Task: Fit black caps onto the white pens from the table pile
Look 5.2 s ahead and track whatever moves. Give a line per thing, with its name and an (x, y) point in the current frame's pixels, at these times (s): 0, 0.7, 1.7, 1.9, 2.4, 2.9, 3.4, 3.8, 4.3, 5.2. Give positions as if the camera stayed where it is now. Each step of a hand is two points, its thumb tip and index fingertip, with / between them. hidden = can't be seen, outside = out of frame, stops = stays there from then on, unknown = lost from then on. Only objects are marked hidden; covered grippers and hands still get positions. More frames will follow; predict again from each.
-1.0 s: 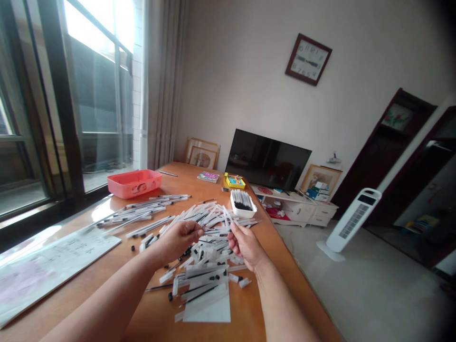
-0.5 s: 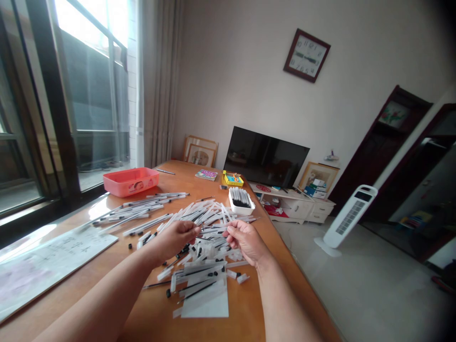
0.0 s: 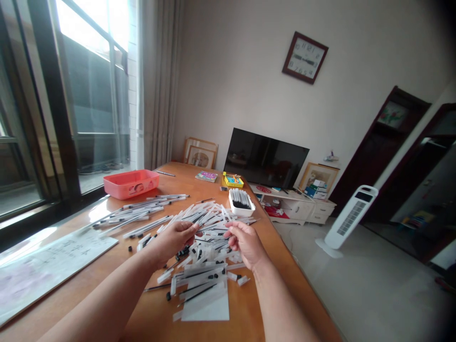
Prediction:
white pen with black refill: (211, 229) (217, 228) (219, 231) stops
left hand: (203, 225)/(201, 239) (212, 234)/(208, 238) (212, 230)/(210, 251) (217, 236)/(214, 239) (216, 238)/(213, 245) (215, 237)/(213, 254) (219, 239)/(214, 247) stops
right hand: (229, 225)/(226, 226) (234, 217)/(229, 225) (236, 217)/(232, 225) (236, 216)/(232, 225) (235, 217)/(231, 225) stops

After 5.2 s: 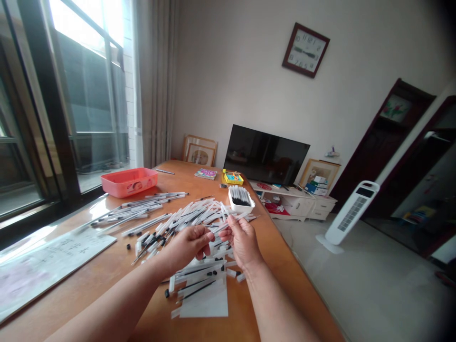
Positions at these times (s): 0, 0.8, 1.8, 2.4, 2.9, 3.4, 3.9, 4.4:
right hand: (231, 215)/(228, 223) (232, 215)/(229, 222) (233, 215)/(228, 224) (232, 215)/(229, 222) (232, 215)/(229, 222) (231, 216)/(227, 223) (230, 216)/(227, 223) (241, 211)/(238, 219)

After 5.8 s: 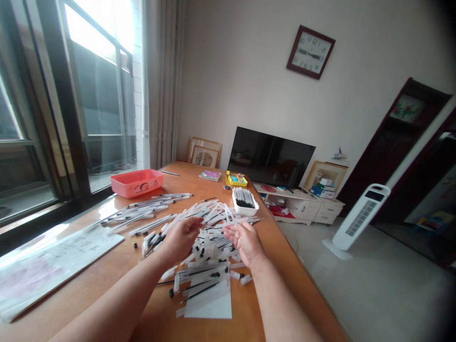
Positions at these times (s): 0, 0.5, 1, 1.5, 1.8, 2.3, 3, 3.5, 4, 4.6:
white pen with black refill: (198, 221) (142, 216) hidden hidden hidden hidden hidden hidden hidden hidden
left hand: (205, 229)/(205, 222) (157, 217)/(161, 212) (155, 227)/(157, 225) (157, 223)/(158, 225) (188, 221)/(190, 223) (212, 231)/(212, 234) (221, 231)/(213, 244) (218, 231)/(214, 244) (219, 234)/(216, 249) (212, 227)/(211, 241)
right hand: (232, 224)/(236, 222) (232, 224)/(236, 218) (231, 226)/(228, 226) (232, 224)/(228, 226) (230, 220)/(226, 223) (229, 218)/(226, 227) (233, 218)/(229, 226) (233, 218)/(228, 227) (238, 217)/(234, 226) (232, 220)/(228, 218)

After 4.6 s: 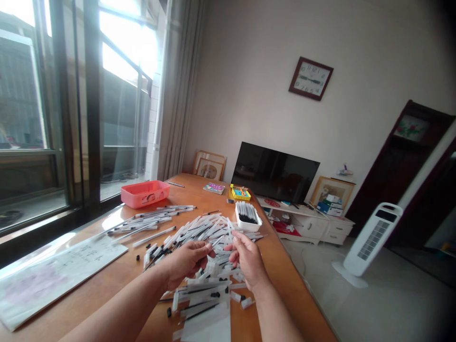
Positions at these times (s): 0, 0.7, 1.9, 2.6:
right hand: (235, 236)/(230, 233) (243, 231)/(240, 235) (240, 232)/(234, 237) (240, 232)/(234, 238)

